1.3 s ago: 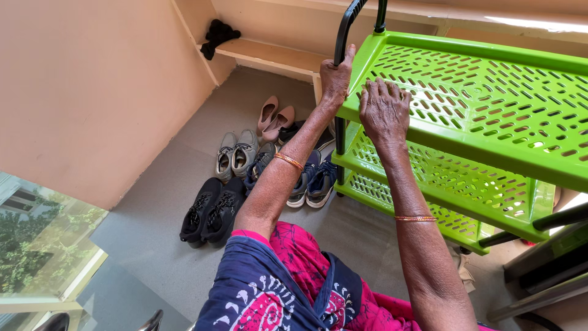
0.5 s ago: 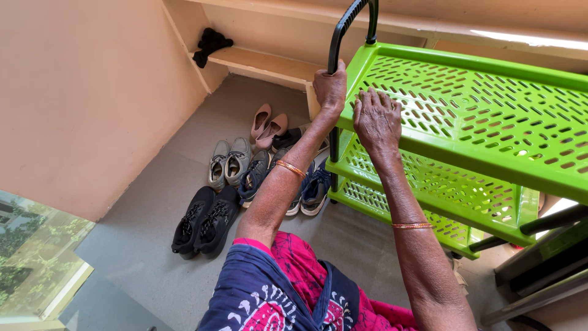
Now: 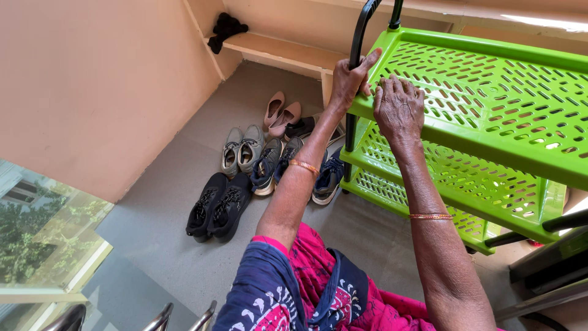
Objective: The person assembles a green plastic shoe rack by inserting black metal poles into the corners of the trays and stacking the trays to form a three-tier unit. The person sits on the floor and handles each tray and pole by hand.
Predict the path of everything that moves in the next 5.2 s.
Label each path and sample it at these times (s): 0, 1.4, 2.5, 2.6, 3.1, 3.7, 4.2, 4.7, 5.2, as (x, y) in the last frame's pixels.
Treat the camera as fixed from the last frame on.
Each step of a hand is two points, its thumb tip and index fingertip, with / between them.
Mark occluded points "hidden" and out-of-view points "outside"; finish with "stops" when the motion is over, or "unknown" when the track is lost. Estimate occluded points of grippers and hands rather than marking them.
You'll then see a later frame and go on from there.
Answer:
black U-shaped rack handle: (367, 13) (366, 2) (417, 21) (447, 48) outside outside outside outside outside
left hand: (378, 52)/(364, 79) (368, 37)/(370, 61) (399, 69)/(390, 97) (419, 97)/(403, 120) outside/(551, 265) outside outside outside outside
right hand: (379, 90)/(385, 80) (375, 91)/(383, 84) (446, 85)/(430, 83) (502, 104)/(467, 101) outside outside outside outside outside

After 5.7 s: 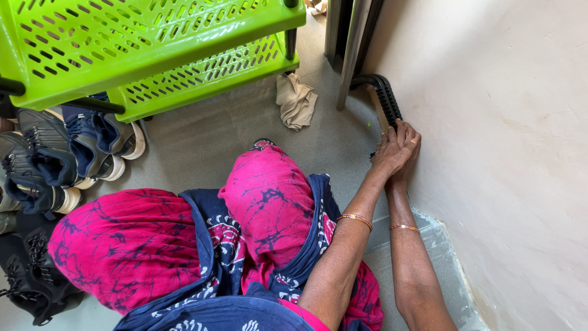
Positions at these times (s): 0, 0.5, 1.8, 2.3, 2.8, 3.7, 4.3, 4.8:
black U-shaped rack handle: (389, 101) (385, 121) (306, 128) stops
left hand: (420, 138)/(395, 127) (421, 152)/(398, 134) outside outside outside outside outside outside
right hand: (387, 135)/(403, 119) (388, 168)/(397, 150) outside (28, 22)/outside outside outside outside outside

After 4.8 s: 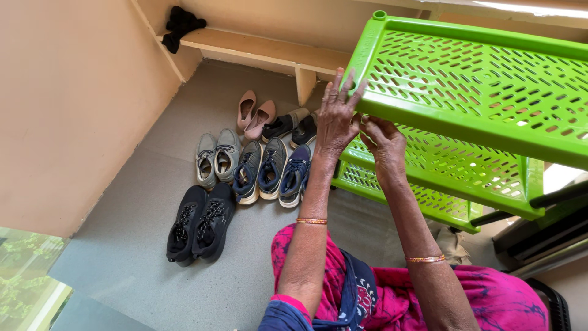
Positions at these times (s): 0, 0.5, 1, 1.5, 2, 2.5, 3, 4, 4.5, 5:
left hand: (359, 110)/(360, 75) (361, 86)/(353, 76) (363, 80)/(345, 63) (353, 109)/(362, 76) (373, 118)/(357, 74) (380, 114)/(350, 73) (379, 121)/(363, 78) (378, 120)/(353, 80) (376, 112)/(346, 72) (375, 110)/(348, 72)
right hand: (370, 125)/(369, 118) (345, 110)/(347, 106) (337, 111)/(338, 110) (341, 115)/(345, 105) (341, 110)/(342, 106) (336, 113)/(340, 99) (338, 123)/(342, 104) (336, 121)/(340, 103) (339, 118)/(336, 110) (338, 117)/(335, 110)

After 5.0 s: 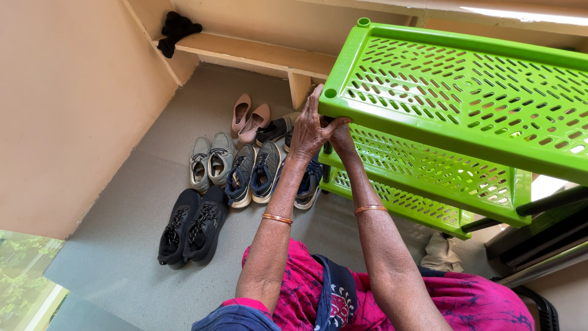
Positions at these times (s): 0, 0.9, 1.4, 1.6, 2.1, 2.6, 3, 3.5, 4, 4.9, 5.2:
green plastic three-tier shoe rack: (454, 123) (455, 126) (460, 129) (458, 129) (458, 131) (455, 133) (451, 133) (441, 126) (437, 114) (433, 114) (432, 125)
left hand: (349, 122)/(320, 84) (364, 130)/(334, 83) (413, 141)/(413, 106) (411, 139)/(412, 106) (411, 141)/(412, 108) (424, 147)/(407, 114) (421, 140)/(403, 109) (413, 136)/(401, 104) (498, 169)/(494, 121) outside outside
right hand: (321, 126)/(318, 119) (320, 127)/(320, 120) (309, 120)/(314, 126) (309, 120)/(318, 109) (308, 121)/(313, 122) (309, 124)/(318, 112) (442, 186)/(441, 184) (541, 201)/(555, 196) (558, 179)/outside (551, 173)/outside (546, 162)/(582, 152)

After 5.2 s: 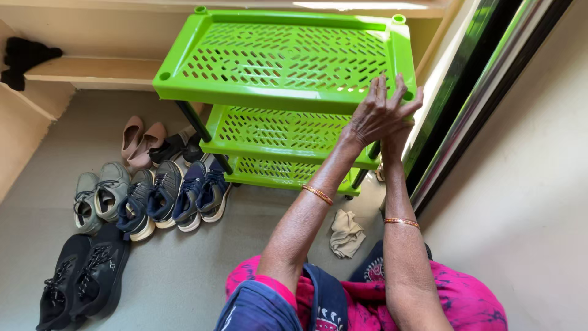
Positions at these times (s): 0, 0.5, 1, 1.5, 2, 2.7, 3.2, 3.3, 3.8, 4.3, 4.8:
green plastic three-tier shoe rack: (289, 96) (289, 98) (281, 101) (290, 99) (295, 93) (295, 93) (295, 100) (301, 107) (300, 109) (314, 88) (314, 96)
left hand: (417, 121)/(423, 87) (418, 122)/(404, 92) (409, 125)/(371, 121) (382, 114)/(391, 108) (411, 116)/(404, 127) (411, 121)/(406, 115) (387, 159)/(374, 139) (367, 176)/(356, 157) (236, 145)/(214, 138) (203, 115)/(185, 105) (206, 113)/(195, 108)
right hand: (382, 105)/(405, 90) (385, 111)/(398, 101) (383, 134)/(374, 126) (383, 114)/(426, 86) (424, 75)/(413, 80) (406, 95)/(433, 77) (377, 111)/(403, 90) (375, 111)/(401, 91) (376, 108)/(426, 99) (442, 109)/(435, 98) (445, 119)/(436, 111)

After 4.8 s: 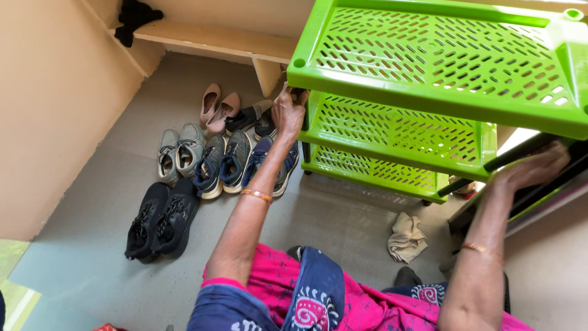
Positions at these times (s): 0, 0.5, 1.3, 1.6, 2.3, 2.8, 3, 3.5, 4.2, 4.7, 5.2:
green plastic three-tier shoe rack: (423, 97) (420, 97) (404, 93) (408, 91) (401, 87) (399, 84) (396, 84) (407, 89) (400, 92) (412, 90) (421, 94)
left hand: (307, 93)/(297, 87) (312, 90)/(304, 82) (316, 93)/(313, 95) (316, 91)/(310, 95) (319, 89)/(312, 93) (319, 89)/(314, 91) (319, 90)/(312, 93) (317, 83)/(311, 88) (322, 85)/(311, 88) (320, 82)/(311, 85) (283, 79)/(278, 76)
right hand: (570, 150)/(557, 139) (351, 118)/(345, 116) (325, 99)/(331, 92) (321, 97)/(328, 89) (304, 98)/(275, 79) (308, 104)/(280, 85) (300, 99)/(282, 72) (327, 108)/(333, 96) (320, 100)/(330, 91) (320, 100)/(327, 92) (300, 100)/(306, 88)

